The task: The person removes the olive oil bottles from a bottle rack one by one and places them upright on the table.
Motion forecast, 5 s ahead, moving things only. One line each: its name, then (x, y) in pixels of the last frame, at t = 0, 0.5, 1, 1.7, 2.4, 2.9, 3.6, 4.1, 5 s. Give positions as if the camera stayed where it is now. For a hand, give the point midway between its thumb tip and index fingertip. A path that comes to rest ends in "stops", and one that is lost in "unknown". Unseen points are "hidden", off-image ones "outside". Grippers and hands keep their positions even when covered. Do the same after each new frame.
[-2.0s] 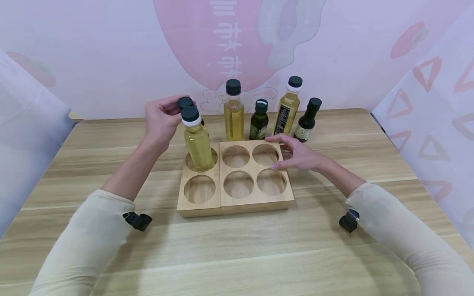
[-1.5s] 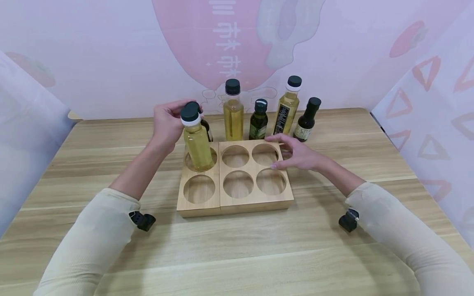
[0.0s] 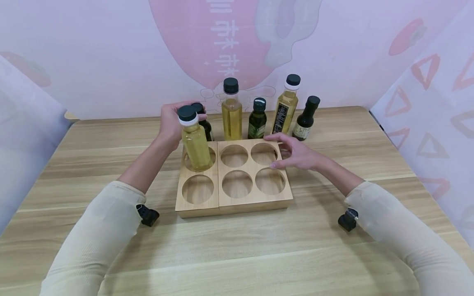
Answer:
left hand: (197, 110) (199, 111) (199, 111) (178, 107) (172, 111) (172, 115) (178, 118) (182, 120) (188, 117)

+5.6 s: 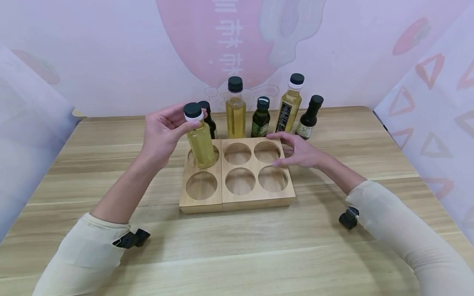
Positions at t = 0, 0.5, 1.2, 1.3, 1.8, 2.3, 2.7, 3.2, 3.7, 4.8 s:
tall clear bottle of yellow olive oil: (200, 138) (200, 138) (200, 136) (199, 136) (196, 132) (188, 127) (179, 122) (166, 120) (156, 119) (156, 119)
left hand: (192, 115) (191, 115) (192, 110) (192, 110) (185, 102) (175, 93) (163, 87) (148, 83) (138, 83) (141, 87)

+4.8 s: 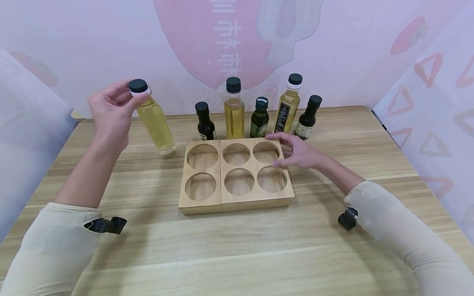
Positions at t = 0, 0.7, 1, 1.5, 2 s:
left hand: (139, 89) (145, 94) stops

